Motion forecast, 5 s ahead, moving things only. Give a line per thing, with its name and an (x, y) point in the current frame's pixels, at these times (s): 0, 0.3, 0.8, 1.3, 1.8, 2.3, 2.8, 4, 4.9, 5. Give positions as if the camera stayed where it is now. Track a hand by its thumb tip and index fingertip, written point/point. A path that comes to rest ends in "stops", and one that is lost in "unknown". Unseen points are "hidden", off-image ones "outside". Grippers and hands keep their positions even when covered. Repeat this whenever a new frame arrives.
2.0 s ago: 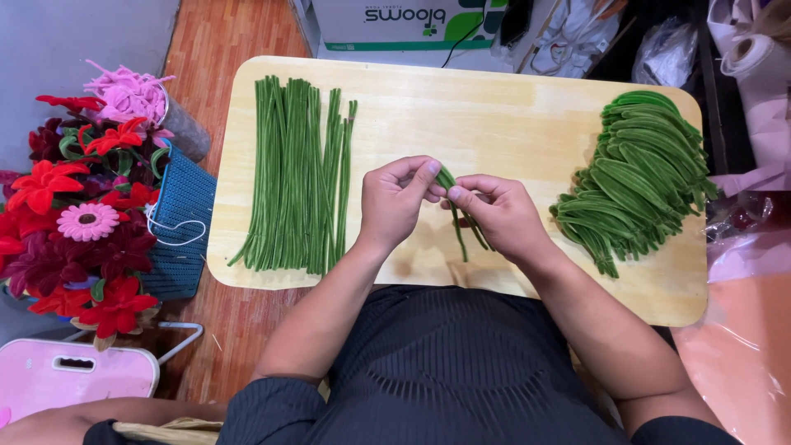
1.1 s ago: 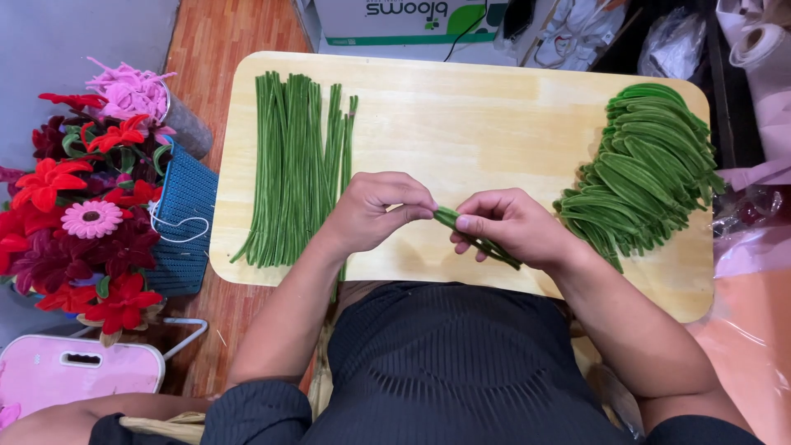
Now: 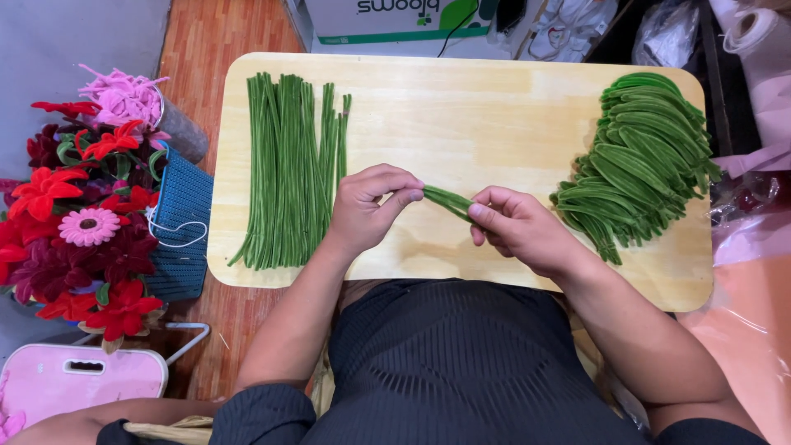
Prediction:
green pipe cleaner leaf: (465, 208) (466, 209) (478, 174) (449, 176) (440, 171) (451, 181) (442, 201) (467, 193) (458, 167) (467, 179)
left hand: (422, 187)/(424, 188) (412, 186)/(414, 186) (419, 185)/(388, 132) (450, 244)/(481, 177) (446, 240)/(475, 167) (440, 189)/(436, 149) (452, 198)/(436, 221) (455, 190)/(448, 206) (443, 164)/(442, 168) (454, 174)/(449, 180)
right hand: (472, 205)/(466, 216) (483, 214)/(476, 218) (501, 187)/(498, 199) (492, 188)/(478, 202) (477, 186)/(482, 177) (484, 183)/(483, 184) (466, 201)/(464, 202) (481, 191)/(481, 195) (462, 180)/(466, 173) (472, 171)/(478, 169)

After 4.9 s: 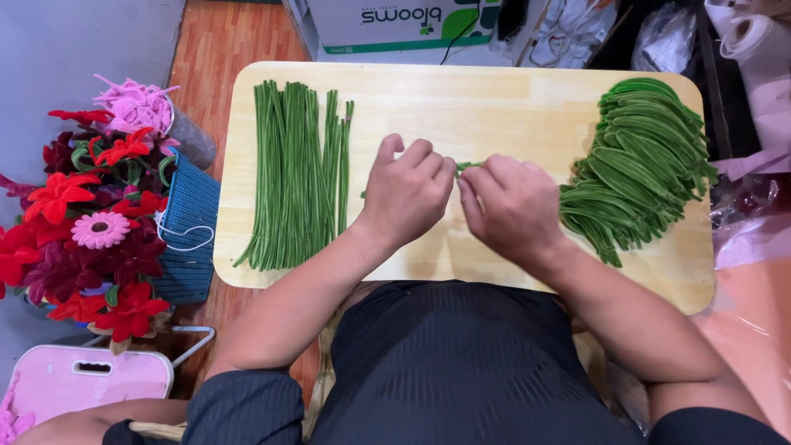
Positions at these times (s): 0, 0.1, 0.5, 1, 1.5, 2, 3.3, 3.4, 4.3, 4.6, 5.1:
green pipe cleaner leaf: (459, 169) (467, 181) (433, 172) (468, 218) (448, 199) hidden (444, 177) (444, 177) (652, 147) (653, 151) hidden
left hand: (443, 166)/(442, 170) (454, 176)/(449, 182) (454, 160)/(458, 167) (467, 214)/(449, 224) (467, 177)/(474, 189) (462, 192)/(447, 209) (461, 179)/(455, 164) (456, 174)/(448, 159) (411, 162)/(410, 152) (420, 167)/(421, 157) (298, 172)/(299, 164)
right hand: (463, 182)/(467, 176) (472, 173)/(478, 171) (472, 168)/(471, 169) (475, 208)/(480, 217) (481, 176)/(484, 174) (475, 197)/(472, 203) (467, 208)/(459, 229) (467, 210)/(460, 233) (676, 172)/(692, 157) (680, 184)/(704, 158) (427, 189)/(419, 178)

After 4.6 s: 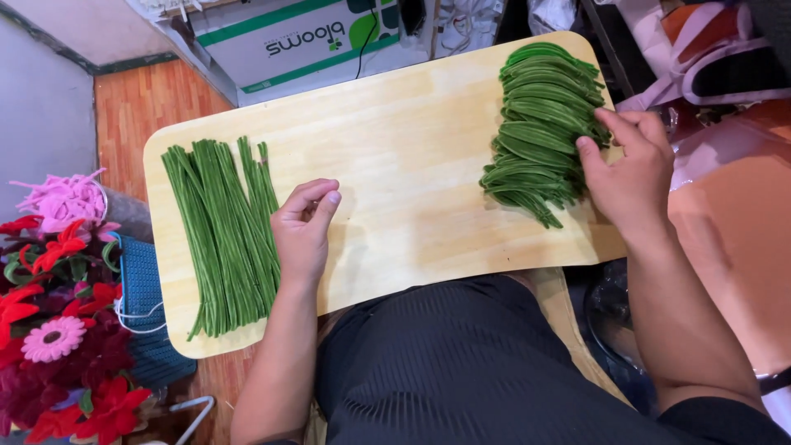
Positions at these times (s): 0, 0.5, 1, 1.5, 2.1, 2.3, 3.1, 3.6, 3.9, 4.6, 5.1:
green pipe cleaner: hidden (259, 257) (283, 248) (281, 234) (292, 227) (294, 229) (379, 200) (383, 201) (363, 204) (361, 184) (346, 167)
left hand: (337, 194)/(335, 184) (218, 233)/(217, 226) (293, 256)/(289, 251) (302, 251)/(297, 244) (288, 235)/(272, 212) (299, 226)/(280, 210) (276, 134)/(277, 124) (325, 133)/(335, 123) (312, 141)/(323, 135) (354, 147)/(373, 142) (324, 136)/(339, 137)
right hand: (586, 139)/(599, 109) (354, 211)/(343, 203) (281, 237)/(281, 237) (275, 217)/(292, 199) (289, 201)/(294, 207) (289, 203)/(295, 207) (363, 184)/(366, 181) (377, 186)/(366, 175) (384, 218)/(381, 216) (367, 184)/(372, 198) (369, 187)/(367, 184)

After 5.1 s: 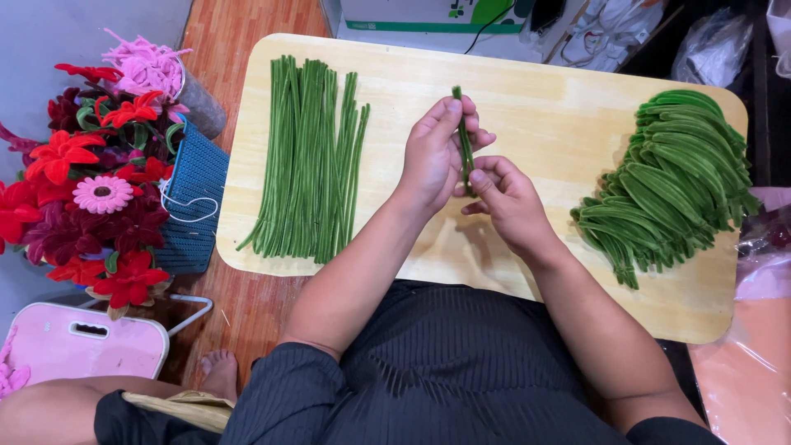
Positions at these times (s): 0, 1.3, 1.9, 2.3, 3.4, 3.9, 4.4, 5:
green pipe cleaner: (465, 143) (381, 148) (353, 152) (337, 154) (455, 152) (408, 190) hidden hidden
green pipe cleaner: hidden hidden (360, 226) (451, 100) (515, 207) (437, 123) (538, 215) (524, 227)
left hand: (455, 103)/(469, 110) (375, 154)/(375, 148) (313, 126)/(314, 129) (333, 118)/(333, 113) (468, 123)/(461, 113) (425, 109)/(428, 110) (512, 183)/(511, 185) (513, 199)/(516, 202)
right hand: (472, 172)/(468, 167) (389, 155)/(387, 135) (364, 200)/(358, 203) (475, 87)/(478, 96) (517, 214)/(514, 203) (502, 211)/(507, 171) (572, 118)/(557, 119) (530, 133)/(531, 117)

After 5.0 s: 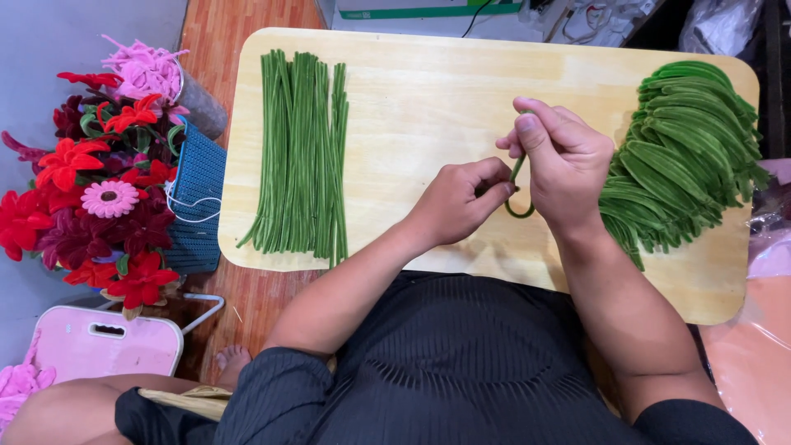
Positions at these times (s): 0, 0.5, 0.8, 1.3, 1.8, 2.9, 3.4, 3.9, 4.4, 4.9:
green pipe cleaner: hidden hidden hidden hidden (452, 250) (450, 230) (415, 258) hidden hidden hidden
green pipe cleaner: (519, 214) (547, 141) (548, 140) (569, 119) (428, 259) (445, 228) (463, 181) (456, 220) (484, 200) (473, 158)
left hand: (507, 186)/(511, 189) (500, 170)/(504, 169) (497, 167)/(499, 157) (479, 169)/(485, 167) (461, 237)/(474, 243) (467, 194)/(476, 190) (472, 188)/(466, 214) (464, 196)/(475, 193) (472, 191)/(482, 190) (466, 175)/(470, 176)
right hand: (521, 116)/(521, 99) (670, 59)/(647, 54) (673, 74)/(649, 76) (490, 171)/(475, 161) (486, 236)/(482, 236) (487, 189)/(483, 194) (489, 190)/(484, 195) (486, 191)/(485, 200) (489, 187)/(483, 192) (481, 185)/(480, 180)

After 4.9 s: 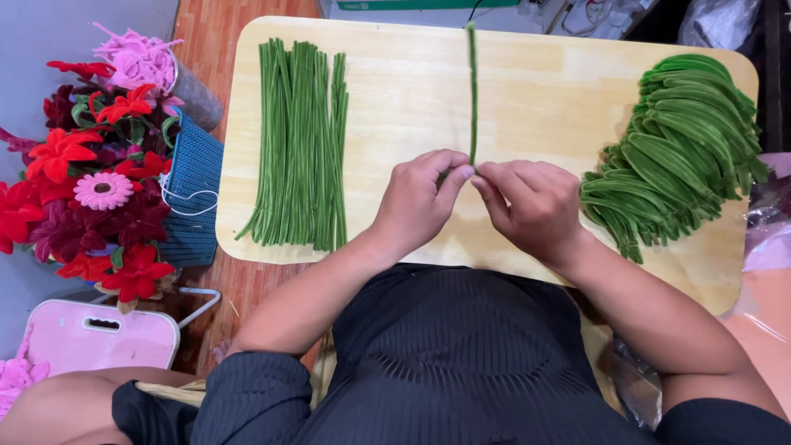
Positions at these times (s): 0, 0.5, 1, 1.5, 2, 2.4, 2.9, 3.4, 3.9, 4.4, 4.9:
green pipe cleaner: hidden (446, 171) (436, 162) (433, 165) (455, 161) (470, 213) (468, 228) (484, 220) (482, 208) (482, 239) (481, 246)
green pipe cleaner: (473, 148) (482, 193) (472, 168) (466, 189) (483, 191) (487, 211) (503, 214) (485, 220) (484, 209) (484, 239) (482, 246)
left hand: (466, 165)/(470, 167) (461, 173)/(468, 171) (456, 163)/(465, 162) (461, 157)/(468, 148) (445, 155)/(452, 146) (462, 177)/(466, 167) (462, 172)/(467, 175) (458, 168)/(465, 163) (456, 158)/(461, 152) (453, 219)/(457, 207) (454, 213)/(456, 216)
right hand: (482, 175)/(481, 170) (492, 159)/(487, 166) (477, 167)/(471, 166) (473, 171)/(468, 175) (480, 174)/(472, 173) (472, 181)/(465, 181) (483, 194)/(478, 184) (477, 195)/(471, 184) (469, 190)/(463, 183) (478, 228)/(472, 241) (468, 231)/(456, 236)

